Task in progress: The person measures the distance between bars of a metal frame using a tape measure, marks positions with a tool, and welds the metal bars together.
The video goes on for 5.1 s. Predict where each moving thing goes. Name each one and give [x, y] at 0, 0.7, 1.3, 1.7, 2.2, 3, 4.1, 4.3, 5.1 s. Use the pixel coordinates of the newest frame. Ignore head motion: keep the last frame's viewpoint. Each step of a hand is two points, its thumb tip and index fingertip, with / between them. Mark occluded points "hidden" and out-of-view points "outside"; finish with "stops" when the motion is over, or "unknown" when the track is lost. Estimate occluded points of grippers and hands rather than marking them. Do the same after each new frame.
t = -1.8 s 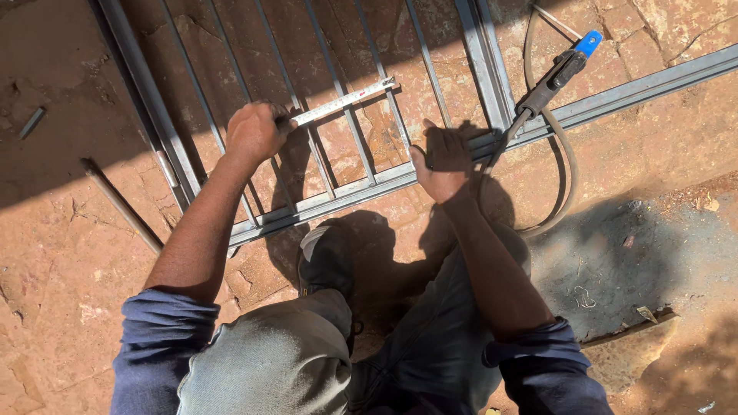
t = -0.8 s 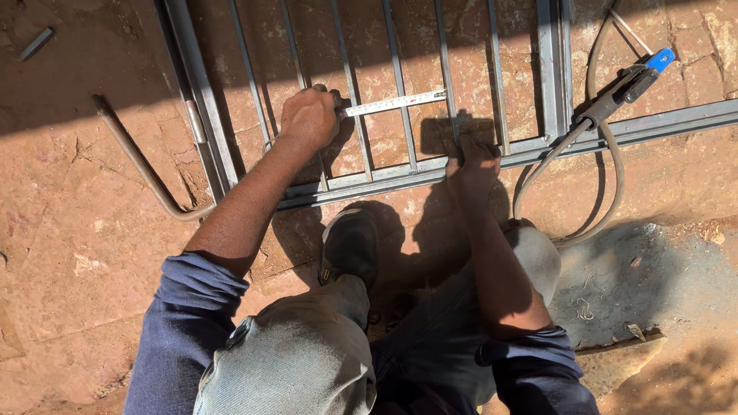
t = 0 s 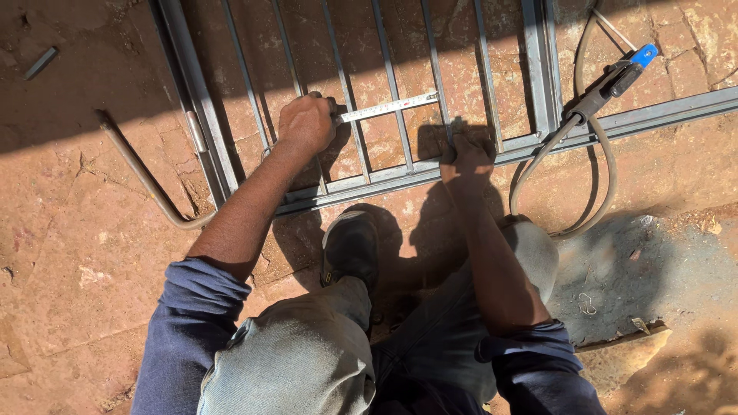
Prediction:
blue tape measure: [330, 116] [298, 102] [394, 97] [392, 98] [389, 97] [437, 85] [428, 223] [437, 238] [437, 238]
blue and black welding electrode holder: [615, 81] [615, 81] [615, 81] [615, 81] [615, 81] [615, 81] [663, 97] [719, 136] [638, 172]
left hand: [333, 120]/[326, 117] [292, 111]/[275, 90] [386, 109]/[372, 95] [385, 112]/[367, 101] [380, 108]/[363, 92] [421, 92]/[413, 78] [437, 259]/[448, 249] [466, 166]/[484, 174] [493, 105]/[484, 111]
right hand: [449, 145]/[451, 141] [496, 131]/[508, 123] [495, 128]/[502, 116] [501, 127]/[502, 118] [494, 126]/[498, 121] [493, 128]/[496, 128] [668, 95]/[659, 99] [731, 129]/[707, 131] [632, 216]/[644, 176]

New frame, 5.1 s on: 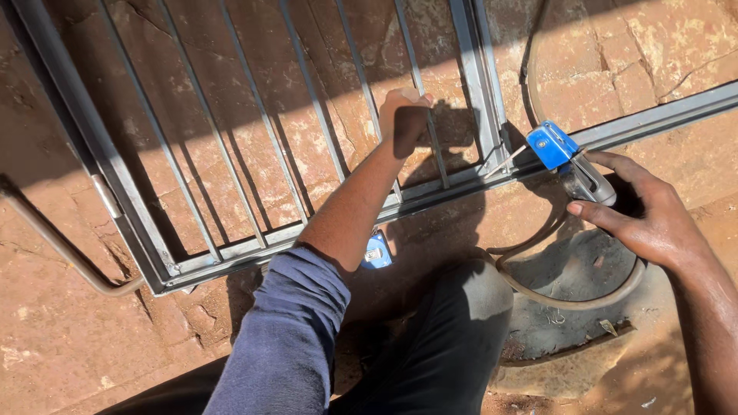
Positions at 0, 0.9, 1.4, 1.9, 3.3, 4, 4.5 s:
blue and black welding electrode holder: [573, 167] [529, 170] [540, 155] [519, 168] [530, 169] [505, 181] [507, 168]
left hand: [429, 98]/[423, 104] [425, 98]/[418, 103] [428, 93]/[417, 97] [431, 94]/[424, 102] [429, 91]/[410, 95] [425, 100]/[414, 106] [375, 71]/[348, 63]
right hand: [576, 212]/[588, 165] [534, 220]/[538, 151] [540, 198]/[557, 145] [531, 215]/[534, 154] [537, 213]/[544, 159] [520, 224]/[525, 168] [514, 218]/[531, 167]

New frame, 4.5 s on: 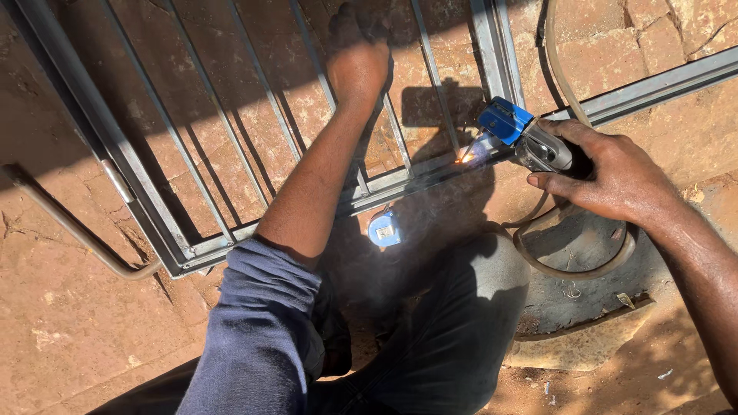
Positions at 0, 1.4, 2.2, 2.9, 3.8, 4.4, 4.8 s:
blue and black welding electrode holder: [528, 137] [473, 161] [482, 157] [485, 150] [474, 150] [358, 188] [320, 204]
left hand: [385, 35]/[357, 27] [384, 59]/[383, 75] [383, 55]/[382, 70] [384, 59]/[381, 73] [312, 78]/[300, 76] [252, 106]/[232, 101] [260, 121]/[259, 133]
right hand: [533, 189]/[552, 136] [484, 205]/[485, 144] [486, 202]/[487, 142] [489, 190]/[491, 146] [490, 189]/[496, 139] [371, 227]/[360, 184] [328, 241]/[331, 193]

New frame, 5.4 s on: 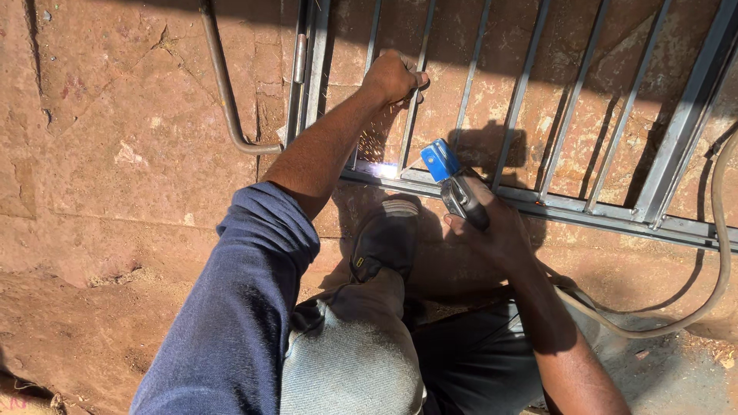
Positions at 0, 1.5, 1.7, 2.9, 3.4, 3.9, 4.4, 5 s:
blue and black welding electrode holder: [453, 184] [460, 185] [462, 180] [459, 181] [460, 181] [507, 195] [506, 193] [513, 194]
left hand: [428, 78]/[415, 83] [477, 61]/[462, 71] [480, 70]/[468, 83] [479, 80]/[464, 81] [478, 79]/[467, 87] [480, 78]/[468, 87] [478, 78]/[467, 79] [479, 81]/[460, 66]
right hand: [450, 222]/[465, 176] [456, 220]/[470, 175] [460, 218]/[468, 173] [458, 219]/[469, 174] [457, 215]/[471, 170] [498, 232]/[519, 184] [497, 234]/[518, 186] [507, 228]/[522, 190]

